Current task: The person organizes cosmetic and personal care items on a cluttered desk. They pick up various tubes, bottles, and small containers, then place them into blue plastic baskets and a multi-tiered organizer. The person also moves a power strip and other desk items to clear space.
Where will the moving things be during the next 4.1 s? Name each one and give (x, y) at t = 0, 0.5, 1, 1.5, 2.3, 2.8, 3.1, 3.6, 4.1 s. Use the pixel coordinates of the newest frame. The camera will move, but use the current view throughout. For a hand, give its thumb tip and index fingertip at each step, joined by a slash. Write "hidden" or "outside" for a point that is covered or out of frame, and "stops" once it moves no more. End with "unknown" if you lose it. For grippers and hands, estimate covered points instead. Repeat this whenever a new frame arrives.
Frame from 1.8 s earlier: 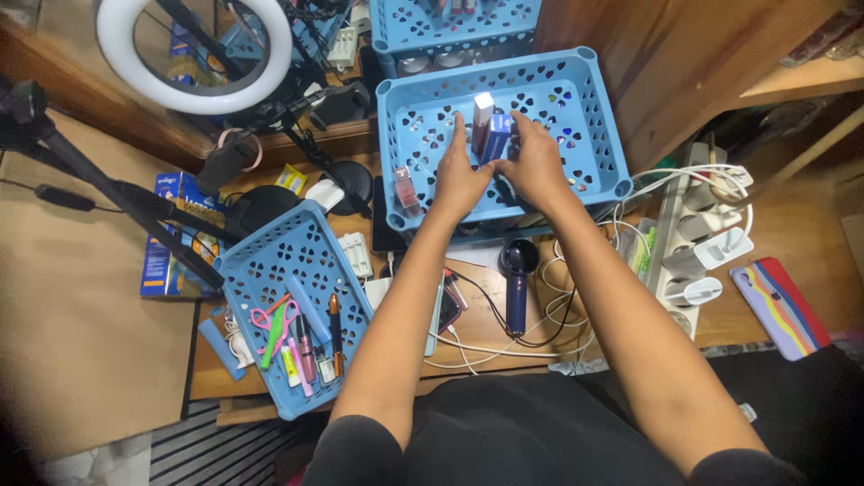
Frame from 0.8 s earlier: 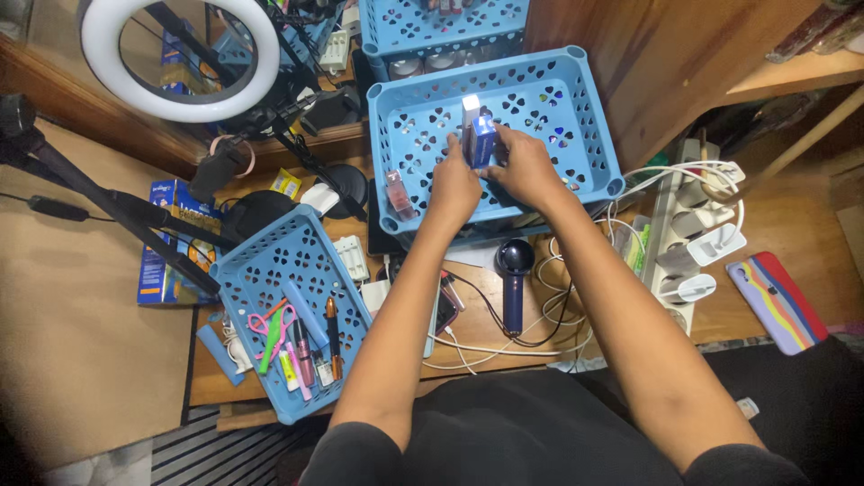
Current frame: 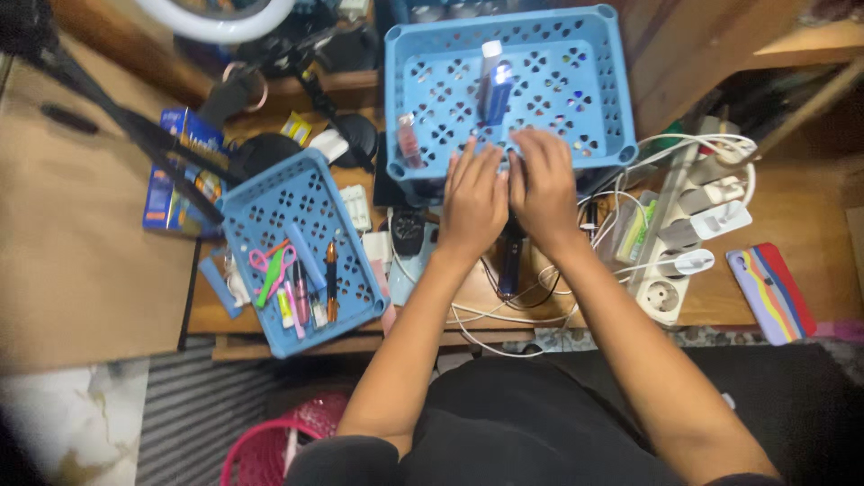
blue basket with scissors and makeup: (300, 251) (300, 251) (308, 253) (297, 266) (354, 372) (474, 210) (537, 99) (547, 47) (460, 145)
left hand: (500, 177)/(493, 152) (320, 292)/(287, 286) (308, 324)/(288, 319) (298, 342)/(293, 336) (248, 419)/(241, 405) (270, 257)/(227, 233) (399, 165)/(390, 132) (413, 126)/(399, 80) (314, 220)/(270, 170)
right hand: (511, 162)/(514, 138) (400, 263)/(401, 248) (377, 270)/(390, 257) (378, 282)/(389, 263) (451, 409)/(451, 386) (545, 303)/(550, 291) (525, 182)/(539, 183) (487, 135)/(505, 139) (403, 232)/(419, 220)

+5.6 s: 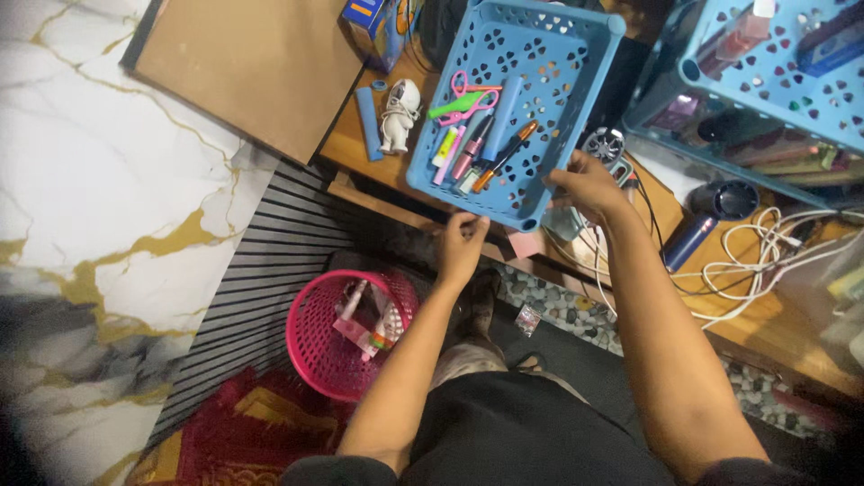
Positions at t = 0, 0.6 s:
left hand: (487, 221)/(475, 220) (378, 151)/(373, 151)
right hand: (549, 172)/(547, 162) (503, 102)/(522, 78)

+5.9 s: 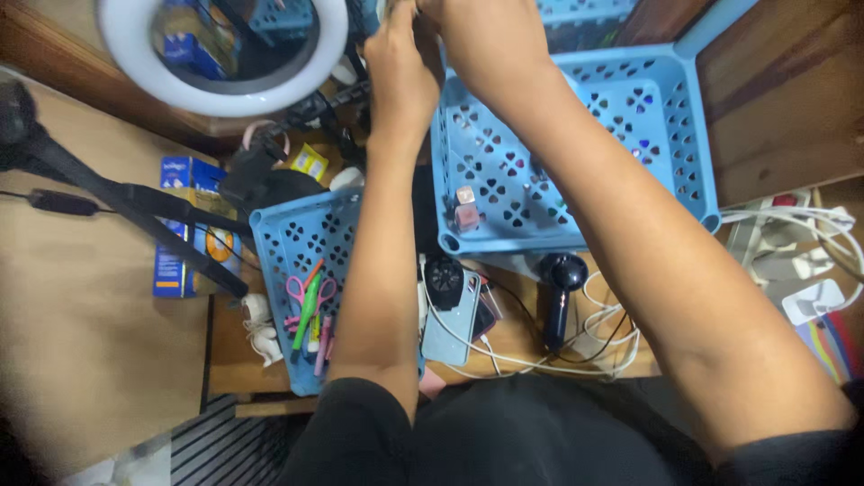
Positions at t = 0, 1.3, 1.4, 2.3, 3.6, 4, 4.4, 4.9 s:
blue plastic post: hidden (439, 229) (442, 228) (442, 207) stops
blue plastic post: (435, 47) hidden hidden hidden hidden hidden (465, 26) (465, 26)
blue plastic post: hidden hidden hidden hidden (298, 338) (389, 298) (810, 188) (782, 185)
left hand: (422, 26)/(425, 2) (464, 251)/(455, 234) (464, 252)/(452, 234) (379, 281)/(361, 254) (292, 349)/(278, 347) (365, 407)/(333, 399) (655, 256)/(654, 218) (713, 227)/(741, 189)
right hand: (438, 19)/(441, 15) (416, 217)/(427, 212) (417, 218)/(429, 212) (389, 297)/(381, 261) (374, 325)/(374, 321) (436, 303)/(410, 273) (803, 212)/(846, 178) (790, 205)/outside

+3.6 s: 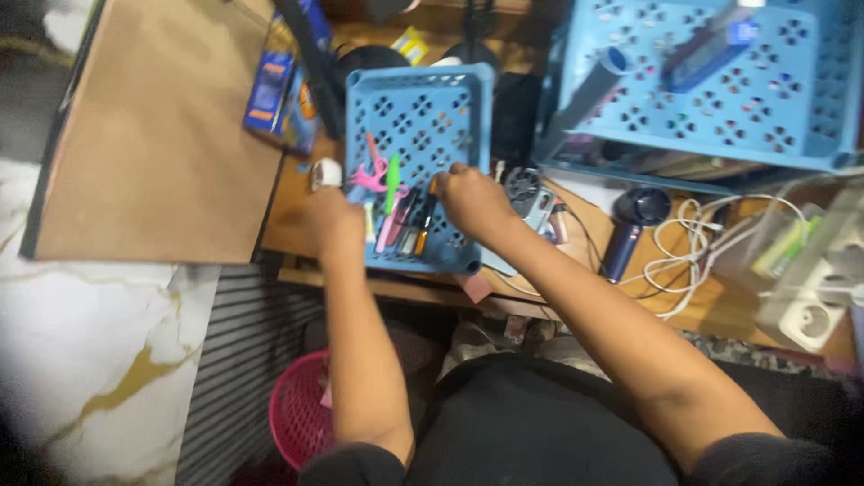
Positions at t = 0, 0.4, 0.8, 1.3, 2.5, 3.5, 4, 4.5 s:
blue plastic post: (355, 197) (574, 66) outside outside outside outside stops
left hand: (352, 200)/(338, 195) (527, 155)/(506, 129) (787, 142)/(804, 96) (831, 147)/outside (829, 125)/outside outside outside outside
right hand: (443, 191)/(442, 190) (629, 61)/(585, 50) outside outside outside outside outside outside

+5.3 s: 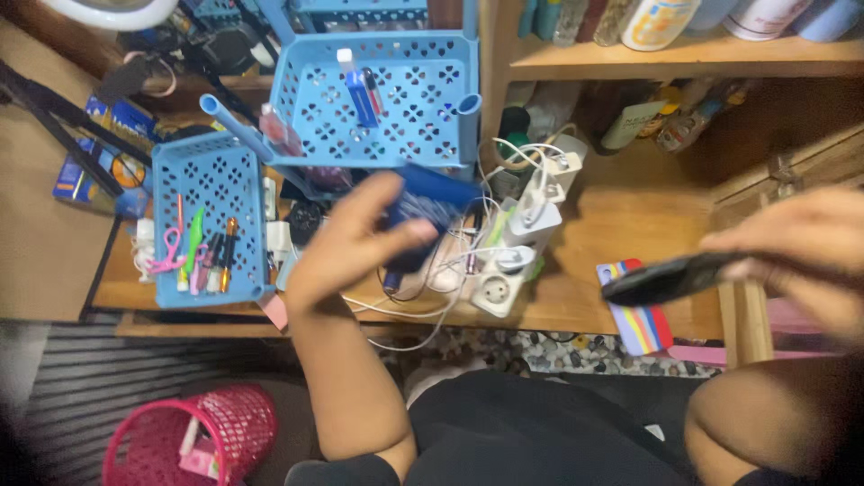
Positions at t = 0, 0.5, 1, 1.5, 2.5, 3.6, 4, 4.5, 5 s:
navy Next Prime tube: (427, 213) (297, 84) (397, 115) (427, 60) (450, 53) (441, 58) (402, 59) (432, 53) (441, 51)
black Next Prime tube: (671, 279) (302, 46) (400, 26) outside outside stops
left hand: (431, 233)/(429, 196) (305, 104)/(295, 79) (390, 132)/(386, 103) (428, 73)/(421, 45) (442, 81)/(426, 17) (431, 68)/(414, 37) (390, 55)/(377, 32) (415, 45)/(416, 30) (432, 57)/(408, 20)
right hand: (725, 269)/(701, 231) (402, 27)/(390, 10) outside outside (448, 95)/(460, 101) (421, 116)/(450, 96) (390, 152)/(398, 105) (419, 147)/(425, 108) (419, 127)/(437, 90)

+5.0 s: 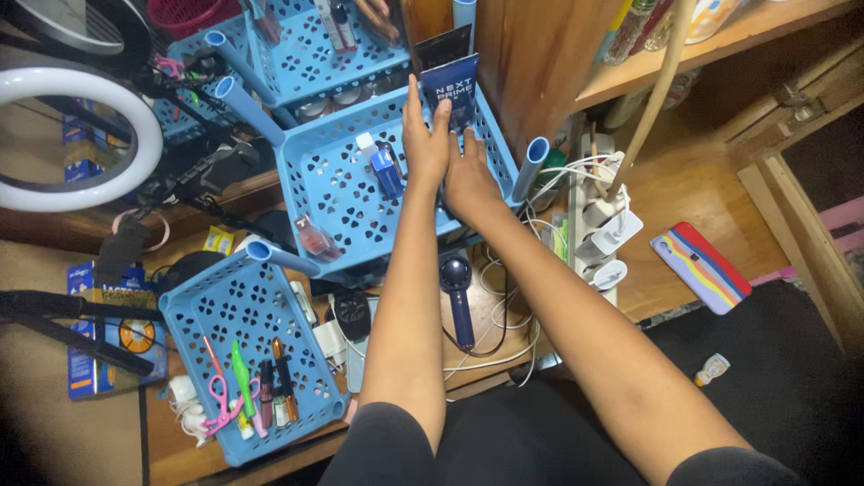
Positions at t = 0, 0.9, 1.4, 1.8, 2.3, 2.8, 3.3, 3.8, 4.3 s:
left hand: (445, 103)/(409, 75) (416, 103)/(415, 91) (416, 106)/(438, 98) (437, 111)/(436, 97) (446, 115)/(424, 98) (453, 110)/(423, 98) (460, 129)/(436, 109) (441, 120)/(424, 107) (450, 123)/(433, 108)
right hand: (450, 175)/(455, 132) (447, 129)/(487, 85) (463, 102)/(485, 84) (459, 122)/(482, 89) (461, 129)/(490, 86) (474, 144)/(497, 105) (443, 179)/(447, 169) (440, 184)/(441, 178) (446, 177)/(461, 160)

